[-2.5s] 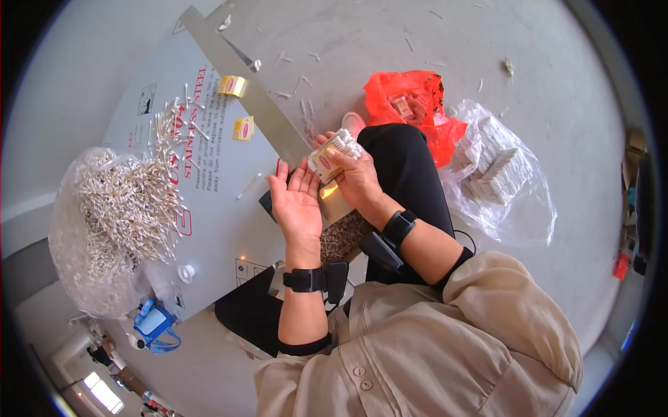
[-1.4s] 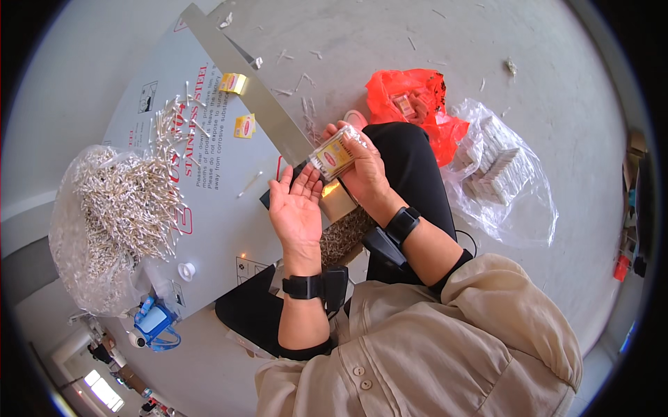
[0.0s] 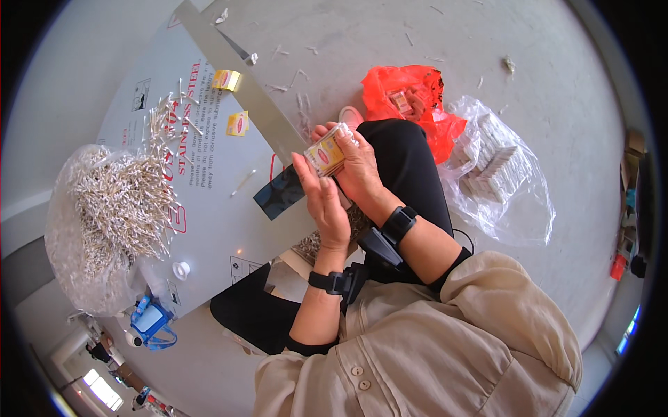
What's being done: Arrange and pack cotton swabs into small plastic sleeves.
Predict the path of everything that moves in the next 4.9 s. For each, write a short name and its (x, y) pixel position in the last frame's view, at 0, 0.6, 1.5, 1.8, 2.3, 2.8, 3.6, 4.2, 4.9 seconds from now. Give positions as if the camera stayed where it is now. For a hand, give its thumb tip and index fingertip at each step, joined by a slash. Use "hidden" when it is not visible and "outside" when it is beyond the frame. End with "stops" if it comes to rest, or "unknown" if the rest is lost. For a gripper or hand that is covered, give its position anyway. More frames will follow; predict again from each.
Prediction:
clear sleeve of cotton swabs with yellow label: (329, 152) (330, 150) (338, 147) (339, 145) (332, 149) (338, 160) (289, 213) (289, 211) (284, 205)
left hand: (321, 180)/(290, 159) (281, 185)/(283, 167) (356, 179)/(323, 142) (358, 180)/(324, 139) (304, 175)/(290, 150) (321, 179)/(324, 155) (276, 219)/(275, 221) (279, 201)/(282, 198) (284, 209)/(275, 201)
right hand: (338, 130)/(329, 125) (329, 143)/(326, 126) (375, 125)/(328, 124) (374, 125)/(320, 124) (330, 133)/(326, 121) (339, 133)/(328, 140) (304, 210)/(294, 189) (289, 199)/(289, 197) (295, 204)/(288, 199)

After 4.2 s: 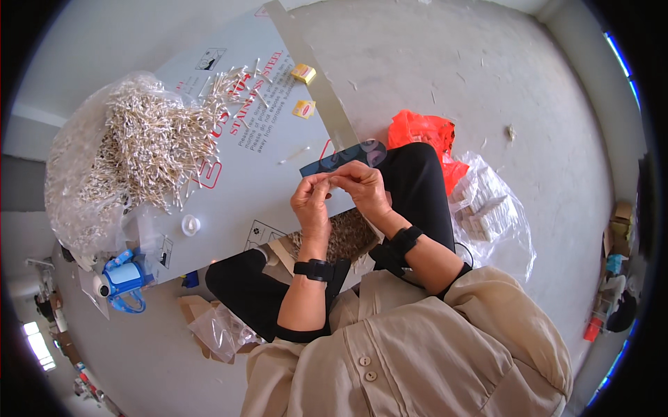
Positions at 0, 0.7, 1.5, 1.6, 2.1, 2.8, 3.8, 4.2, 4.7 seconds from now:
clear sleeve of cotton swabs with yellow label: (330, 188) (331, 179) (328, 183) (328, 182) (320, 178) (321, 176) (323, 177) stops
left hand: (324, 177)/(327, 176) (325, 185)/(325, 172) (320, 189)/(320, 185) (319, 187)/(319, 185) (316, 179)/(310, 177) (308, 172)/(315, 169) stops

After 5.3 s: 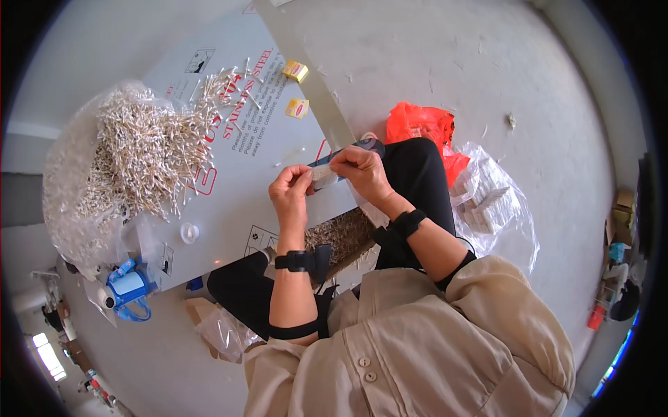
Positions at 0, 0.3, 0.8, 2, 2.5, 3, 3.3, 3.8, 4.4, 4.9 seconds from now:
clear sleeve of cotton swabs with yellow label: (323, 176) (322, 177) (323, 176) (322, 183) (319, 191) (324, 224) (319, 229) (309, 225) (315, 218) (316, 242)
left hand: (308, 170)/(309, 172) (310, 176)/(310, 173) (313, 173)/(310, 175) (325, 211)/(323, 206) (319, 208)/(320, 190) (306, 215)/(307, 213) (304, 219)/(305, 218) (288, 223)/(289, 219) (327, 245)/(286, 205) (346, 252)/(322, 229)
right hand: (332, 168)/(332, 165) (331, 169)/(330, 165) (326, 169)/(329, 167) (338, 212)/(337, 204) (336, 204)/(336, 197) (328, 212)/(333, 206) (321, 218)/(324, 212) (359, 192)/(360, 189) (324, 231)/(313, 218) (322, 245)/(307, 227)

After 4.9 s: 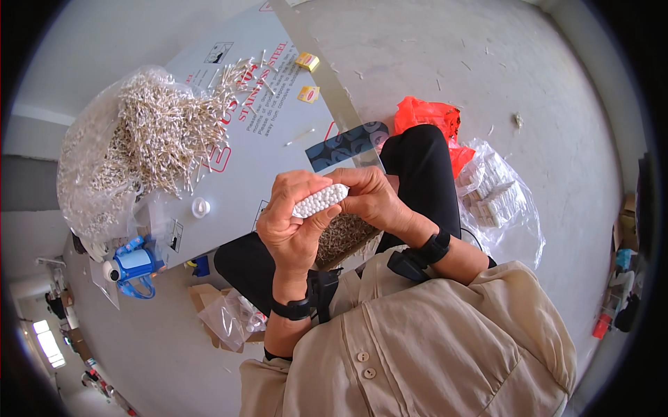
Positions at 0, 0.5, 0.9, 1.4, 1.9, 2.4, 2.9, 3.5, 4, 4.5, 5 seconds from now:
clear sleeve of cotton swabs with yellow label: (319, 200) (323, 205) (324, 206) (323, 213) (323, 216) (320, 213) (320, 211) (316, 201) (323, 203) stops
left hand: (347, 205)/(325, 183) (351, 212)/(326, 183) (343, 222)/(321, 193) (353, 220)/(331, 197) (356, 220)/(337, 199) (354, 219)/(332, 196) (350, 221)/(326, 192) (325, 212)/(310, 190) (341, 219)/(322, 193) (350, 213)/(335, 188) (351, 208)/(338, 191)

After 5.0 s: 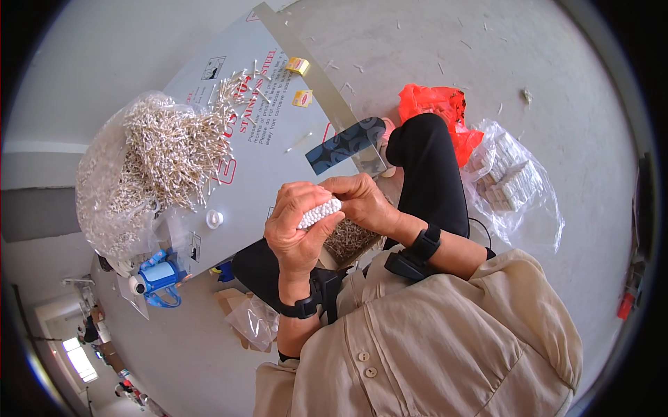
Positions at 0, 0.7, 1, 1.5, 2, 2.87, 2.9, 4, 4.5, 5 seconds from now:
clear sleeve of cotton swabs with yellow label: (318, 212) (310, 196) (324, 175) (328, 190) (321, 198) (327, 181) (327, 182) (331, 183) (331, 184) (333, 178)
left hand: (343, 211)/(327, 196) (320, 201)/(303, 186) (306, 210)/(301, 183) (322, 206)/(320, 200) (312, 203)/(308, 202) (334, 181)/(328, 172) (335, 181)/(328, 172) (341, 182)/(334, 173) (341, 181)/(334, 172) (337, 182)/(328, 171)
right hand: (320, 209)/(309, 197) (321, 207)/(310, 195) (331, 189)/(324, 189) (332, 186)/(330, 202) (335, 195)/(333, 189) (341, 178)/(342, 174) (341, 178)/(342, 174) (340, 176)/(341, 174) (341, 171)/(343, 172) (343, 184)/(335, 170)

